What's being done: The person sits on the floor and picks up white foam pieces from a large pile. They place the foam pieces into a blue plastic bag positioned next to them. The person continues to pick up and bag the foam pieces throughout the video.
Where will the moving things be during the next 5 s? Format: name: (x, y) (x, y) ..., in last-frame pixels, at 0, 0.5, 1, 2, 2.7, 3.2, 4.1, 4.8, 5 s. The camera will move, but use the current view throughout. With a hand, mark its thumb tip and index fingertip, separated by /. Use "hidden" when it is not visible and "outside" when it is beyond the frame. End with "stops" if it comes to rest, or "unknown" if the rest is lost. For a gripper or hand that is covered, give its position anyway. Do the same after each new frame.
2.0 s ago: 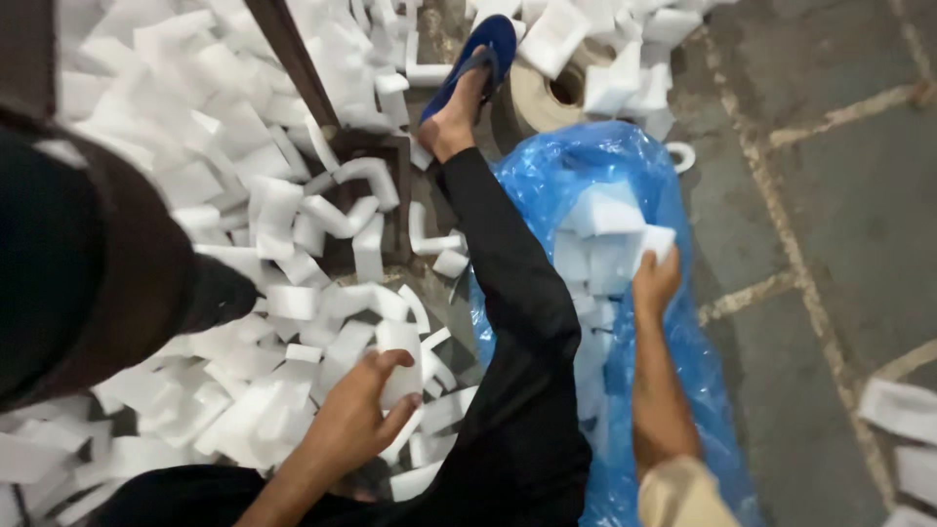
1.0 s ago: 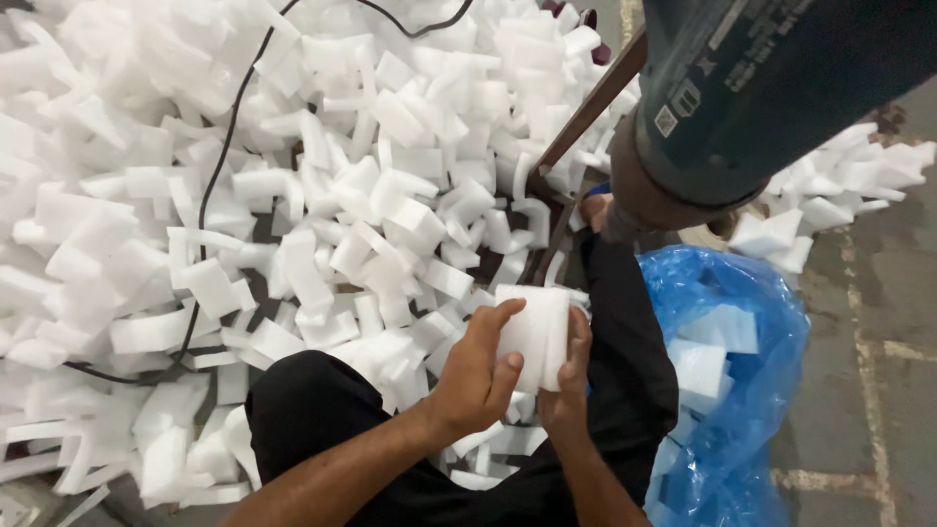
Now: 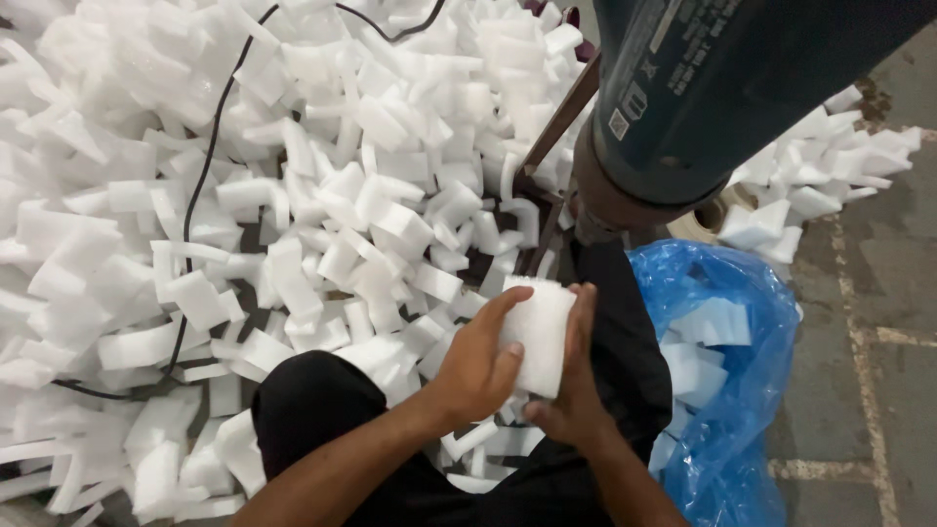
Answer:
white U-shaped foam piece: (536, 337) (531, 327) (545, 223) hidden hidden hidden hidden hidden hidden
flat white foam piece: (556, 340) (568, 338) (589, 249) hidden hidden hidden hidden hidden hidden
white U-shaped foam piece: hidden hidden hidden (502, 320) (549, 347) (518, 317) (541, 265) (536, 332) (529, 308)
flat white foam piece: hidden hidden hidden (664, 340) (682, 361) (549, 328) (586, 282) (564, 325) (572, 309)
left hand: (516, 346)/(523, 287) (522, 306)/(524, 266) (519, 187)/(530, 151) (507, 391)/(506, 345) (543, 355)/(549, 319) (508, 341)/(507, 308) (524, 268)/(525, 218) (524, 342)/(513, 287) (522, 284)/(511, 243)
right hand: (524, 395)/(575, 307) (579, 369)/(575, 294) (626, 239)/(588, 213) (719, 337)/(722, 330) (672, 374)/(693, 366) (557, 374)/(563, 308) (583, 307)/(586, 283) (562, 396)/(575, 303) (601, 331)/(558, 294)

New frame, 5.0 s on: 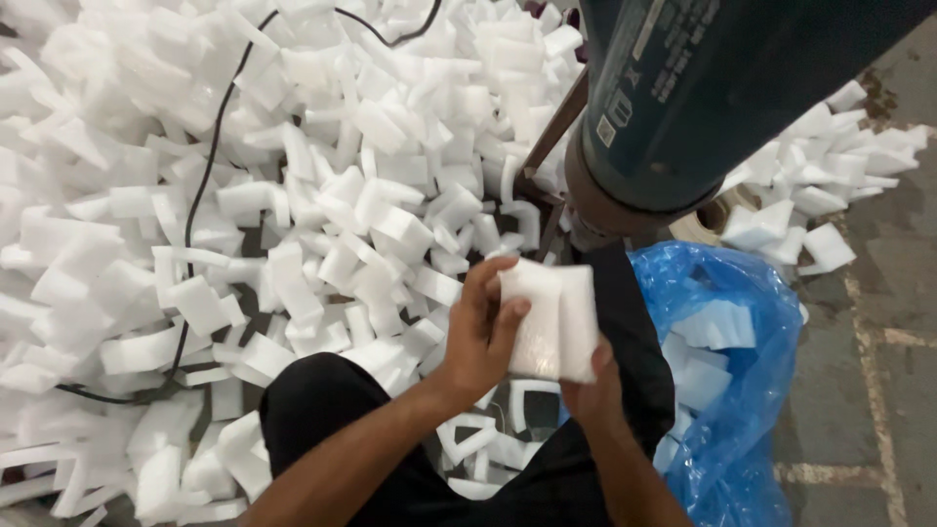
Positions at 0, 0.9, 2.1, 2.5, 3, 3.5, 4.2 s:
white U-shaped foam piece: hidden hidden (521, 343) (562, 321) (515, 338) (542, 262) (536, 333)
flat white foam piece: hidden hidden (665, 353) (593, 345) (559, 333) (589, 273) (565, 328)
left hand: (524, 299)/(513, 258) (532, 299)/(530, 266) (522, 367)/(530, 343) (547, 336)/(558, 297) (500, 327)/(510, 285) (529, 255)/(530, 201) (532, 348)/(525, 286)
right hand: (606, 344)/(563, 306) (544, 358)/(568, 296) (662, 370)/(684, 357) (591, 393)/(615, 350) (581, 369)/(572, 306) (590, 294)/(582, 255) (554, 399)/(582, 305)

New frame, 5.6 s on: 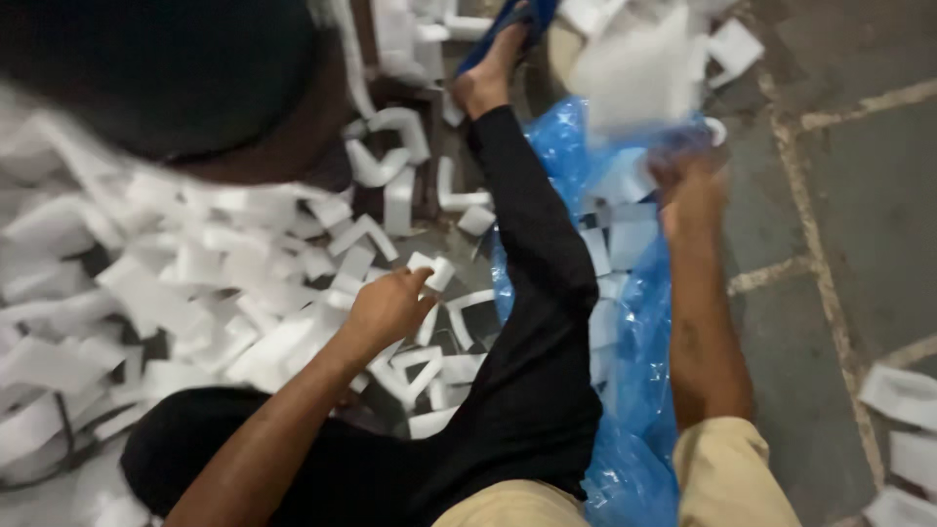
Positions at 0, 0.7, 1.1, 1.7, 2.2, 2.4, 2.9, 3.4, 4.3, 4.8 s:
white U-shaped foam piece: (429, 272) (461, 271) (455, 261) (388, 277) (374, 192) (413, 226) (430, 275) (398, 154) (631, 68) hidden
flat white foam piece: hidden (615, 191) (555, 255) (459, 259) (474, 173) (445, 223) (460, 260) (454, 171) (658, 65) hidden
left hand: (436, 299)/(429, 272) (464, 292)/(467, 261) (443, 283)/(436, 230) (383, 294)/(370, 237) (344, 179)/(327, 108) (392, 252)/(374, 183) (428, 306)/(387, 230) (355, 134)/(316, 68) (435, 295)/(417, 280) (467, 299)/(450, 286)
right hand: (673, 157)/(665, 152) (611, 206)/(638, 170) (540, 289)/(570, 237) (477, 303)/(469, 232) (490, 187)/(465, 162) (460, 268)/(464, 179) (463, 326)/(471, 216) (509, 147)/(438, 124) (648, 147)/(641, 147) (590, 218)/(628, 181)

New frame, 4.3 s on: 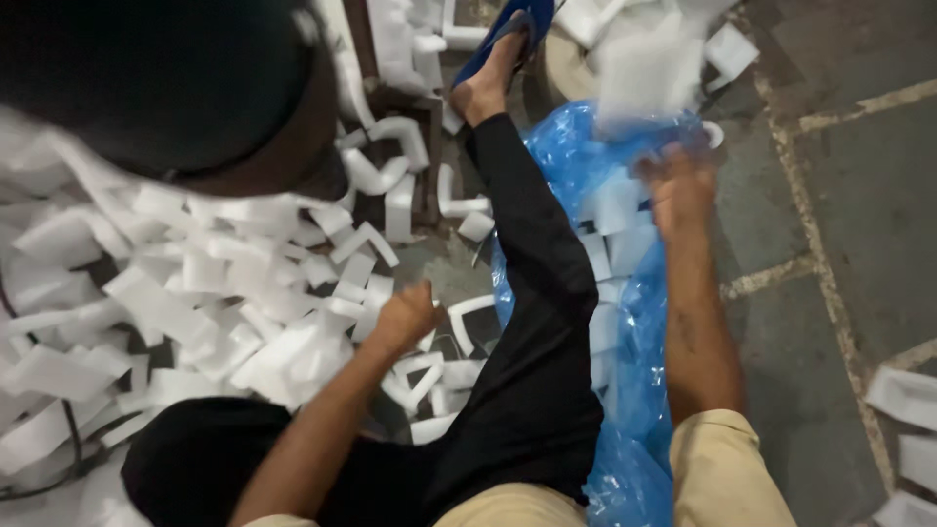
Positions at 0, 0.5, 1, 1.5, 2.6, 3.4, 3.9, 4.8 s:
white U-shaped foam piece: hidden (444, 288) (439, 297) (437, 294) (394, 284) (415, 253) (415, 291) (398, 236)
flat white foam piece: hidden hidden (627, 290) (632, 303) (456, 272) (445, 249) (453, 292) (430, 233)
left hand: (442, 307)/(424, 292) (474, 311)/(457, 298) (443, 313)/(440, 294) (438, 322)/(434, 284) (389, 315)/(372, 252) (415, 292)/(389, 222) (399, 296)/(386, 244) (381, 230)/(379, 193)
right hand: (657, 156)/(650, 156) (600, 227)/(638, 190) (604, 300)/(627, 271) (615, 312)/(655, 292) (478, 309)/(466, 235) (456, 302)/(462, 203) (477, 323)/(461, 241) (422, 298)/(458, 199)

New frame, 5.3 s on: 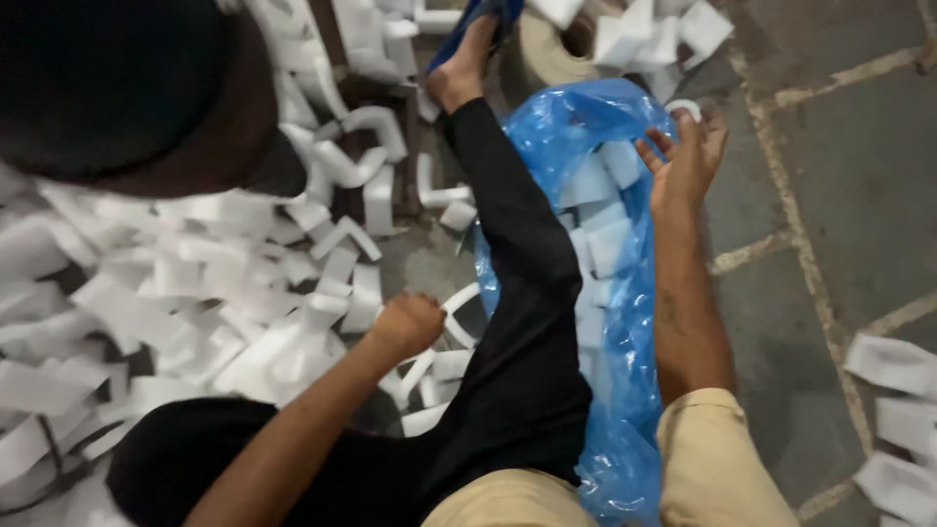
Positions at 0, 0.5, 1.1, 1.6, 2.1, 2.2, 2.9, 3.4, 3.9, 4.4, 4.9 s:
white U-shaped foam piece: (457, 310) (460, 317) (366, 330) (233, 385) (230, 281) (221, 295) (316, 356) (314, 168) (298, 285) hidden hidden
flat white foam piece: hidden (620, 252) (514, 288) (436, 274) (461, 183) (450, 191) (439, 272) (430, 161) (411, 221) hidden hidden
white U-shaped foam piece: hidden hidden hidden hidden hidden hidden hidden hidden hidden (370, 265) (429, 310)
left hand: (436, 327)/(433, 321) (463, 350)/(466, 343) (420, 299)/(418, 247) (360, 313)/(350, 257) (307, 200)/(307, 132) (316, 209)/(310, 143) (402, 315)/(368, 249) (282, 121)/(259, 58) (344, 238)/(334, 186) (404, 289)/(396, 279) (442, 336)/(440, 316)
right hand: (654, 152)/(657, 148) (608, 267)/(645, 234) (553, 254)/(523, 215) (469, 313)/(444, 252) (475, 195)/(450, 183) (456, 206)/(446, 171) (443, 347)/(456, 224) (478, 129)/(429, 106) (404, 290)/(436, 192) (689, 113)/(692, 100) (574, 284)/(584, 256)

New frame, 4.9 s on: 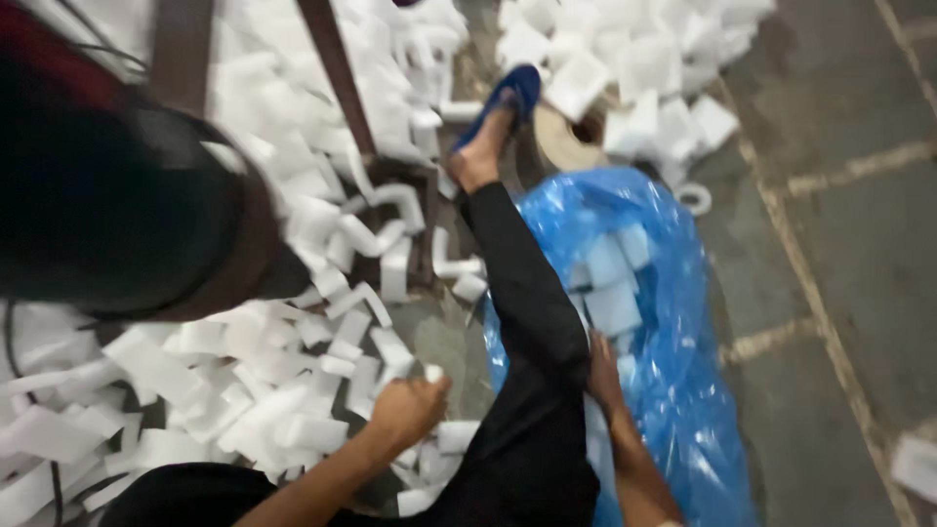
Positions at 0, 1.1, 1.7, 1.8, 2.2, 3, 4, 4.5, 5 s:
white U-shaped foam piece: (427, 378) (364, 354) (336, 342) (338, 328) (369, 320) (378, 302) (454, 324) hidden hidden
flat white foam piece: hidden (409, 346) (455, 278) (453, 268) (399, 313) (422, 288) (469, 310) hidden hidden
white U-shaped foam piece: hidden hidden hidden hidden hidden hidden hidden (322, 223) (374, 243)
left hand: (441, 405)/(439, 383) (356, 372)/(338, 335) (321, 349)/(295, 280) (320, 326)/(295, 256) (373, 373)/(328, 295) (335, 310)/(295, 246) (415, 336)/(406, 309) (342, 245)/(342, 233) (386, 285)/(384, 258)
right hand: (578, 347)/(587, 318) (429, 414)/(425, 342) (462, 303)/(454, 289) (469, 278)/(444, 266) (413, 376)/(419, 264) (467, 285)/(429, 259) (493, 332)/(488, 306) (586, 211)/(591, 206) (469, 105)/(474, 103)

